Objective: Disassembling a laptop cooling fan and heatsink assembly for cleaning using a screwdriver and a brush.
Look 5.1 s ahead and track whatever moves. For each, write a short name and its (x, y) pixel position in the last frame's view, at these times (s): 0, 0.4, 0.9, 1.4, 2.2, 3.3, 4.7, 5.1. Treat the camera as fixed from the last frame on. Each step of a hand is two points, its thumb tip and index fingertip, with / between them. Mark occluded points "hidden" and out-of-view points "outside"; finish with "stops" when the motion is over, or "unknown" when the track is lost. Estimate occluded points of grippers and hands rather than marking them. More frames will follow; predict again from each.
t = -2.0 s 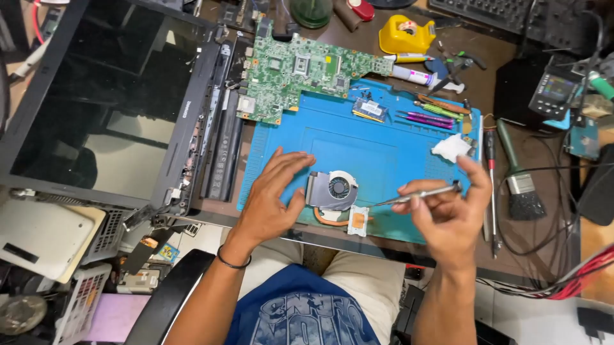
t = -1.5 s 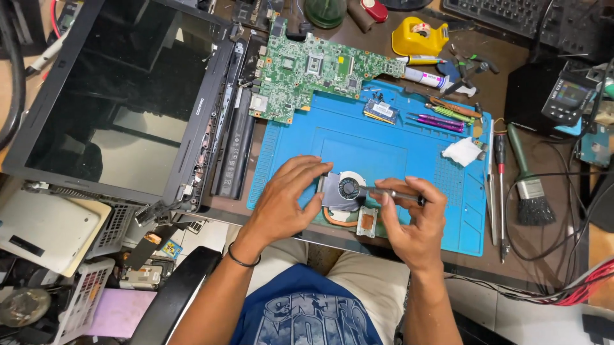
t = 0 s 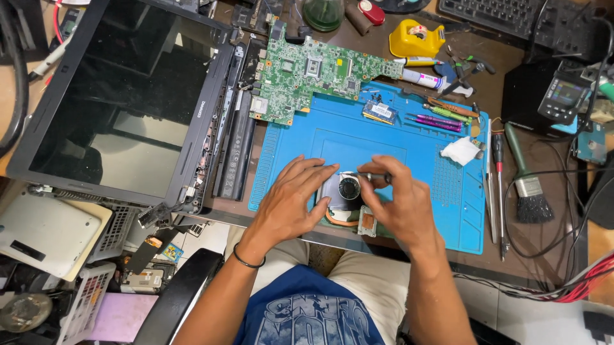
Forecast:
silver precision screwdriver: (368, 176) (362, 175) (355, 173) (391, 176) (386, 175) hidden (389, 183) (392, 185)
left hand: (326, 199)/(337, 169) (327, 198)/(337, 167) (345, 173)/(353, 164) (355, 170)/(348, 157) (338, 183)/(340, 170) (340, 176)/(341, 173) stops
right hand: (363, 178)/(373, 160) (346, 168)/(364, 162) (352, 167)/(369, 167) (345, 153)/(357, 154) (353, 163)/(350, 140) (396, 172)/(402, 153) (386, 180)/(392, 174) (383, 175)/(383, 172)

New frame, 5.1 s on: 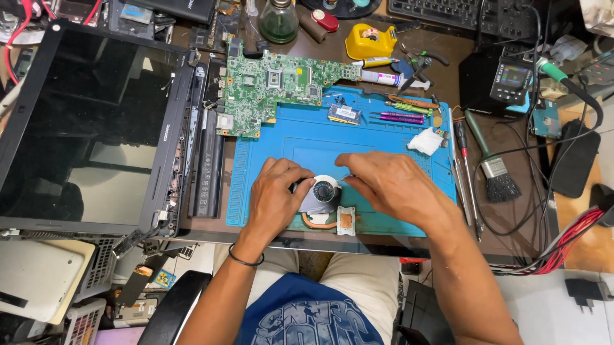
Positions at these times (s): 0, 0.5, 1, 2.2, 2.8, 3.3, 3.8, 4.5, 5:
silver precision screwdriver: (357, 183) hidden hidden (353, 182) (395, 212) (411, 215) (403, 217) (398, 219) (392, 222)
metal heatsink with copper pipe: (322, 206) (322, 205) (323, 206) (323, 207) (319, 208) (319, 208) (320, 209) (332, 211) (337, 211)
left hand: (310, 181)/(312, 179) (311, 181)/(312, 178) (308, 178)/(311, 180) (318, 189)/(320, 186) (307, 114)/(305, 121) (322, 176)/(323, 162) (310, 223)/(305, 204) (332, 219)/(323, 207) (329, 212)/(329, 210)
right hand: (348, 175)/(347, 172) (346, 170)/(339, 156) (349, 173)/(338, 151) (366, 175)/(359, 162) (407, 207)/(410, 197) (429, 211)/(432, 205) (420, 213)/(421, 206) (413, 214)/(415, 208) (404, 217)/(407, 209)

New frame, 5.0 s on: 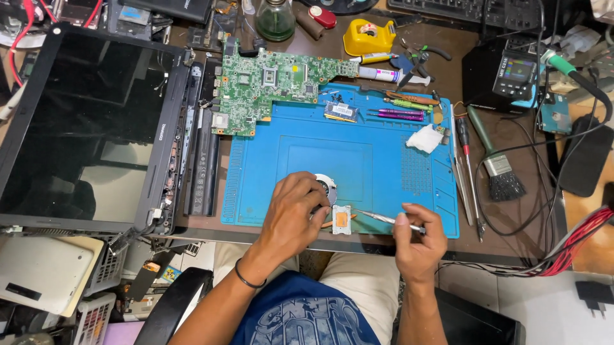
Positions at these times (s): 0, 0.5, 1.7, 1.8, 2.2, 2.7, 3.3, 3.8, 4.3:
silver precision screwdriver: (390, 220) (365, 218) hidden hidden hidden hidden hidden (344, 204) hidden
metal heatsink with copper pipe: (333, 209) (333, 209) (329, 219) (330, 218) (330, 220) (329, 217) (332, 214) (331, 213) (314, 204)
left hand: (325, 210)/(325, 208) (324, 207)/(327, 204) (322, 208)/(321, 207) (324, 208)/(322, 208) (324, 207)/(326, 205) (326, 206)/(324, 203) (326, 206)/(328, 204) (328, 216)/(331, 202) (287, 193)/(288, 189)
right hand: (401, 215)/(405, 207) (379, 212)/(377, 203) (338, 209)/(339, 218) (339, 213)/(337, 217) (331, 212)/(342, 210) (329, 218)/(328, 207) (344, 201)/(334, 189) (362, 195)/(343, 180) (337, 205)/(319, 193)

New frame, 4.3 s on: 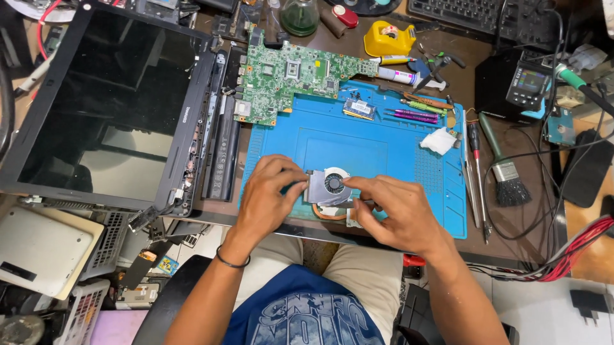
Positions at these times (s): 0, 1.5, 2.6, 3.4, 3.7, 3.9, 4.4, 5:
metal heatsink with copper pipe: (329, 197) (330, 198) (322, 211) (321, 210) (320, 209) (322, 209) (324, 203) (327, 197)
left hand: (304, 185)/(305, 181) (309, 206)/(315, 201) (312, 204)/(310, 206) (304, 205)/(318, 200) (305, 208)/(324, 197) (309, 210)/(315, 200) (314, 205)/(318, 202) (314, 203)/(318, 202)
right hand: (358, 197)/(343, 183) (359, 200)/(352, 185) (330, 208)/(322, 210) (323, 200)/(326, 207) (328, 200)/(329, 204) (326, 197)/(323, 198) (330, 197)/(323, 193) (343, 200)/(332, 194)

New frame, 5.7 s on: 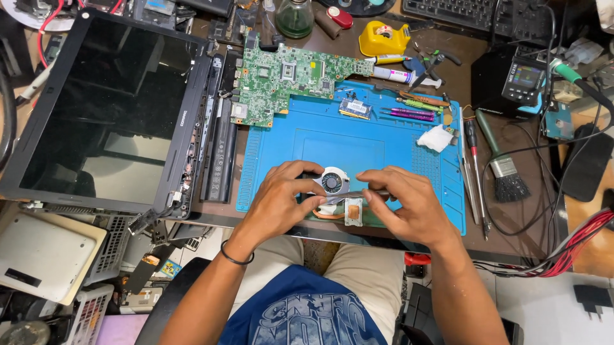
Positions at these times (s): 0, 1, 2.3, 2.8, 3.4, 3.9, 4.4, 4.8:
silver precision screwdriver: (357, 196) (398, 187) hidden (398, 188) stops
metal heatsink with copper pipe: (329, 198) (326, 197) (328, 196) (340, 180) (306, 164) (292, 161) (307, 178) (311, 191)
black laptop cooling fan: (331, 182) (331, 183) (332, 181) (338, 166) (341, 167) (349, 183) stops
left hand: (321, 201)/(323, 200) (316, 141)/(321, 133) (319, 206)/(324, 171) (330, 187)/(335, 163) (295, 170)/(309, 163) (277, 169)/(302, 167) (304, 189)/(305, 174) (315, 220)/(317, 178)
right hand: (367, 189)/(355, 179) (405, 198)/(404, 191) (372, 180)/(362, 166) (334, 205)/(361, 154) (341, 183)/(352, 141) (362, 188)/(362, 165) (312, 244)/(330, 206) (320, 220)/(333, 214)

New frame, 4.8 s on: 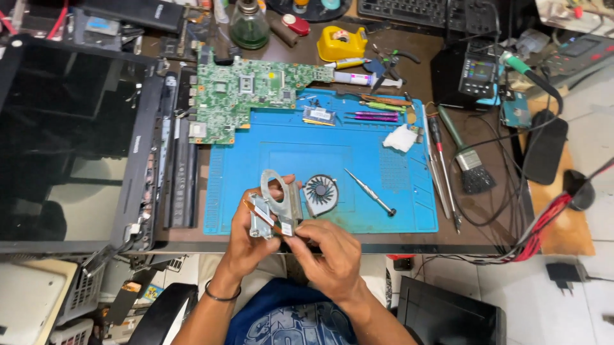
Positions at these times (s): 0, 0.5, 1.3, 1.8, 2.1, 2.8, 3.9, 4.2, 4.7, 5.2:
metal heatsink with copper pipe: (274, 207) (280, 215) (285, 214) (285, 213) (289, 218) stops
green-handled paintbrush: (466, 155) (466, 155) (511, 206) (380, 176) (340, 219) (341, 209) (318, 217) (316, 214) (325, 217) (334, 211)
left hand: (277, 240)/(278, 194) (294, 249)/(271, 169) (290, 241)/(281, 169) (277, 240)/(289, 167) (279, 239)/(294, 171) (283, 235)/(293, 177) (284, 237)/(294, 174) (285, 237)/(292, 172) (284, 235)/(293, 174) (282, 240)/(294, 174)
right hand: (286, 236)/(299, 230) (292, 254)/(297, 246) (490, 216)/(523, 207) (373, 187)/(374, 169) (321, 233)/(322, 219) (324, 219)/(332, 198) (299, 222)/(295, 194) (305, 223)/(297, 195) (310, 219)/(310, 202) (315, 205)/(322, 200)

